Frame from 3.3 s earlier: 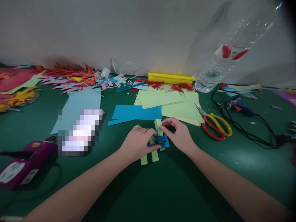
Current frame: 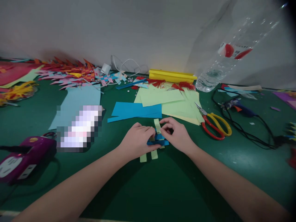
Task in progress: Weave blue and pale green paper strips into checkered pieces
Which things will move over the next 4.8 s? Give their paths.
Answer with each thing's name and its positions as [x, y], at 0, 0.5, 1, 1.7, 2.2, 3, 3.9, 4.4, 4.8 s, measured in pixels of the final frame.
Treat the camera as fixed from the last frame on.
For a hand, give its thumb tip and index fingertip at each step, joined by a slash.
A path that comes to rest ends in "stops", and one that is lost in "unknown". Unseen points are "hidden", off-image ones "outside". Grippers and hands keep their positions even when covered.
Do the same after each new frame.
blue and pale green woven paper piece: [156, 141] [157, 141] [156, 141] [156, 140] [158, 138] [155, 146] stops
left hand: [160, 146]/[151, 140] [159, 146]/[151, 140] [159, 142]/[151, 141] [158, 139]/[157, 142] [161, 145]/[159, 149] [157, 136]/[156, 136] [152, 131]/[151, 130] [153, 132]/[151, 130] [156, 134]/[151, 131]
right hand: [162, 130]/[160, 125] [163, 128]/[161, 124] [163, 129]/[159, 126] [163, 129]/[159, 126] [165, 124]/[163, 122] [163, 126]/[160, 124] [161, 128]/[159, 130] [161, 130]/[159, 130] [162, 127]/[159, 126]

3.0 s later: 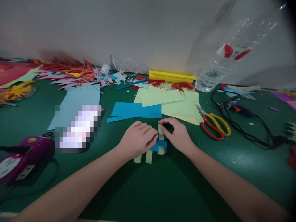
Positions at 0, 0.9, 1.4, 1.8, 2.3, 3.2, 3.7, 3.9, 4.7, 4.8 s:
blue and pale green woven paper piece: [155, 146] [154, 146] [154, 147] [153, 147] [153, 147] [156, 149] [156, 150] [156, 150] [160, 152] [160, 152]
left hand: [157, 136]/[155, 136] [152, 131]/[151, 130] [153, 132]/[150, 130] [155, 134]/[151, 131] [153, 131]/[153, 130] [161, 156]/[165, 139] [165, 156]/[165, 139] [165, 157]/[167, 144] [163, 166]/[160, 164] [164, 166]/[159, 164]
right hand: [163, 127]/[160, 124] [161, 128]/[159, 130] [160, 130]/[158, 130] [162, 127]/[159, 126] [162, 127]/[159, 125] [164, 125]/[161, 124] stops

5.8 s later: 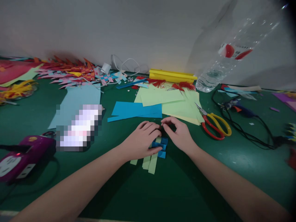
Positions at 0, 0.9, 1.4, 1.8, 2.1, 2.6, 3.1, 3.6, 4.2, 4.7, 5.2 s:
blue and pale green woven paper piece: [154, 151] [154, 153] [154, 153] [154, 153] [154, 153] [154, 152] [153, 152] [151, 149] [150, 133] [155, 129] [159, 126]
left hand: [161, 148]/[161, 138] [163, 146]/[159, 139] [163, 147]/[159, 142] [163, 146]/[163, 137] [162, 143]/[159, 134] [162, 142]/[156, 137] [162, 141]/[154, 139] [161, 135]/[152, 138] [146, 117]/[141, 125] [148, 119]/[147, 122] [154, 127]/[153, 125]
right hand: [165, 125]/[162, 123] [165, 125]/[161, 123] [165, 125]/[161, 123] [165, 125]/[161, 123] [165, 125]/[162, 123] [164, 125]/[161, 123] [165, 124]/[162, 123] [167, 121]/[164, 116] [150, 144]/[151, 138] [158, 132]/[163, 137] [165, 127]/[164, 127]

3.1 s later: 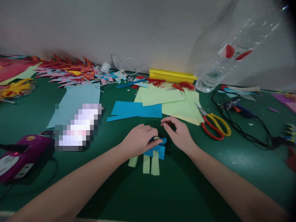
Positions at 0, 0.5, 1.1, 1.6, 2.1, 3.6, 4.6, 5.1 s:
blue and pale green woven paper piece: [153, 152] [151, 149] [150, 133] [155, 129] [159, 126] [155, 119] [155, 121] [154, 121]
left hand: [162, 141]/[154, 139] [161, 134]/[152, 138] [146, 116]/[141, 125] [148, 119]/[146, 122] [154, 127]/[153, 125] [151, 124]/[151, 120] [151, 126]/[152, 124] [149, 131]/[148, 116]
right hand: [165, 124]/[161, 123] [167, 121]/[164, 116] [150, 144]/[151, 138] [158, 131]/[163, 137] [165, 127]/[164, 126] [163, 125]/[161, 123] [160, 130]/[160, 124] [159, 127]/[158, 126]

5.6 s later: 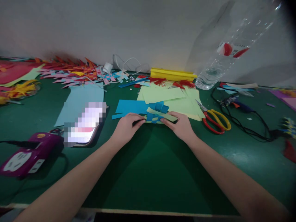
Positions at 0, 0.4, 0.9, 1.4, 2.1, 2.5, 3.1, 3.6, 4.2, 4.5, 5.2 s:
blue and pale green woven paper piece: [155, 115] [156, 118] [156, 118] [157, 116] [158, 117] [158, 117] [157, 118] [156, 119] [155, 121] [153, 123] [145, 117]
left hand: [144, 121]/[145, 120] [144, 122]/[146, 121] [143, 123]/[144, 125] [145, 123]/[145, 124] [146, 124]/[146, 125] [149, 127]/[145, 127] [149, 126]/[146, 126] [150, 126]/[145, 126] [154, 129]/[151, 117] [157, 128]/[154, 126] [148, 119]/[144, 117]
right hand: [161, 119]/[161, 119] [162, 121]/[161, 119] [162, 120]/[161, 120] [162, 120]/[164, 115] [164, 118]/[166, 122] [165, 118]/[167, 122] [163, 120]/[165, 123] [162, 121]/[163, 121] [161, 124]/[161, 124] [159, 127]/[159, 126] [158, 125]/[160, 125]

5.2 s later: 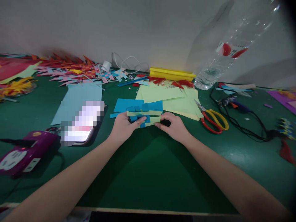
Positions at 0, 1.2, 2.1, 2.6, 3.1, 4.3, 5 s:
blue and pale green woven paper piece: [143, 117] [145, 118] [146, 120] [146, 121] [148, 124] [149, 119] [149, 122]
left hand: [146, 118]/[142, 116] [147, 121]/[144, 121] [150, 125]/[144, 125] [148, 126]/[147, 124] [146, 126]/[149, 129] [149, 126]/[146, 124] [147, 128]/[148, 122]
right hand: [156, 124]/[159, 124] [157, 121]/[158, 123] [162, 118]/[160, 117] [161, 120]/[159, 118] [159, 123]/[156, 123] [161, 121]/[159, 122] [160, 122]/[158, 125]

